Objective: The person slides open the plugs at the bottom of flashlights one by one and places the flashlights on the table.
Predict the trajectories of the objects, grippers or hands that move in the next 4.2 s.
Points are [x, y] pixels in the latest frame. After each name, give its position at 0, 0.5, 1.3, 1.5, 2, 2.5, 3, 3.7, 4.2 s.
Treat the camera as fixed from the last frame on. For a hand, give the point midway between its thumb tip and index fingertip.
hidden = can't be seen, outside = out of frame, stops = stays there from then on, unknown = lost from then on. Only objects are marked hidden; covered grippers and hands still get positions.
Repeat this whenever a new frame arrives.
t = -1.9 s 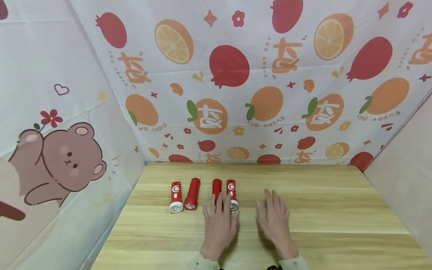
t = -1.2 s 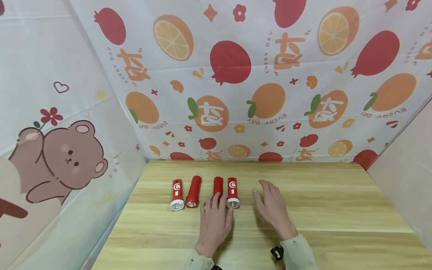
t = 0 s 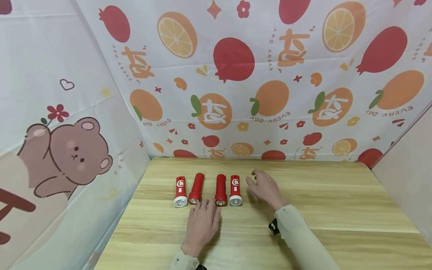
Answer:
left hand: [206, 206] [199, 207] [189, 208] [189, 207] [189, 207] [189, 208] [189, 208] [190, 205] [195, 198]
right hand: [238, 177] [231, 180] [225, 187] [225, 187] [224, 187] [224, 187] [224, 187] [228, 183] [230, 177]

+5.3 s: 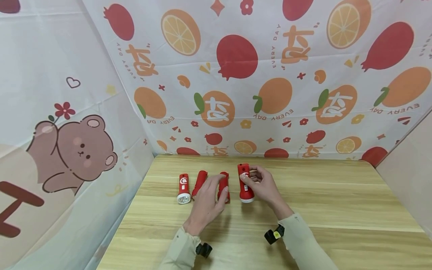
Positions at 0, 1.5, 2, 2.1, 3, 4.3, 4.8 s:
left hand: [215, 183] [231, 175] stops

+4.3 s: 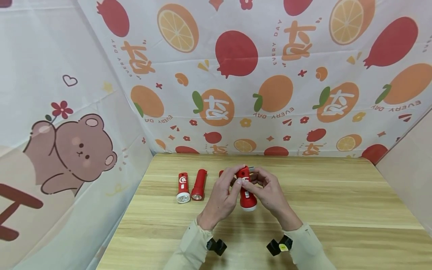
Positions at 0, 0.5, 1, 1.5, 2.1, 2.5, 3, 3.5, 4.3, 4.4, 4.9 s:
red flashlight with white rim and logo: [247, 189] [247, 191] [251, 186] [256, 184] [260, 186] [264, 186] [270, 188] [278, 190] [286, 192] [286, 192] [291, 192]
left hand: [233, 174] [233, 174] [230, 174] [240, 182] [246, 184] [250, 186] [256, 187] [264, 188] [269, 189] [270, 188] [275, 191]
right hand: [232, 179] [233, 179] [238, 175] [244, 172] [248, 174] [252, 177] [258, 179] [266, 181] [275, 183] [275, 183] [280, 184]

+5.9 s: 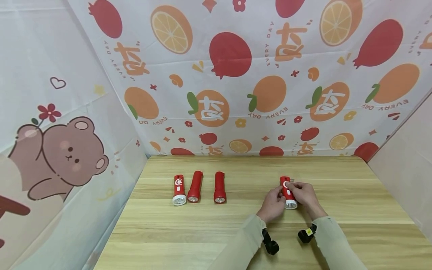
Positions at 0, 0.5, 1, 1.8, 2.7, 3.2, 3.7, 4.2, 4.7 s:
left hand: [274, 191] [274, 191] [274, 193] [262, 187] [214, 171] [193, 179] [181, 185] [179, 191] [173, 198]
right hand: [278, 185] [278, 187] [280, 186] [285, 179] [265, 170] [251, 169] [234, 174] [225, 178] [218, 179]

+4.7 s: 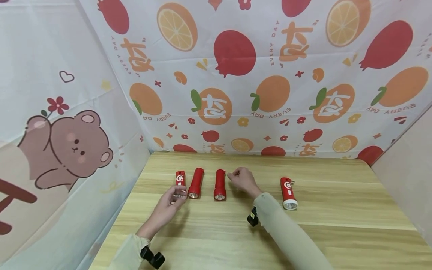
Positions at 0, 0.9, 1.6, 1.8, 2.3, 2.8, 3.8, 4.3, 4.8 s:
plain red flashlight: [220, 185] [220, 185] [218, 185] [218, 185] [217, 185] [218, 185] [237, 179] [248, 177] [254, 177]
left hand: [174, 193] [167, 202] [170, 203] [170, 202] [172, 203] [173, 202] [201, 185] [220, 178] [231, 178]
right hand: [218, 177] [212, 179] [209, 179] [208, 179] [206, 179] [207, 178] [227, 171] [238, 168] [244, 167]

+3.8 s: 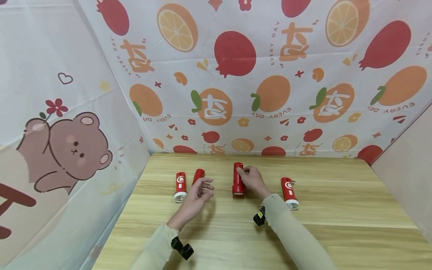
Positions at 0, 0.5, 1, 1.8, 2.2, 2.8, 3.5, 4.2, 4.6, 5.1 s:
plain red flashlight: [238, 179] [249, 177] [255, 178] [257, 181] [258, 184] stops
left hand: [202, 186] [221, 179] [232, 179] [238, 176] [240, 173] stops
right hand: [228, 171] [239, 168] [245, 167] [247, 171] [247, 173] [246, 174] stops

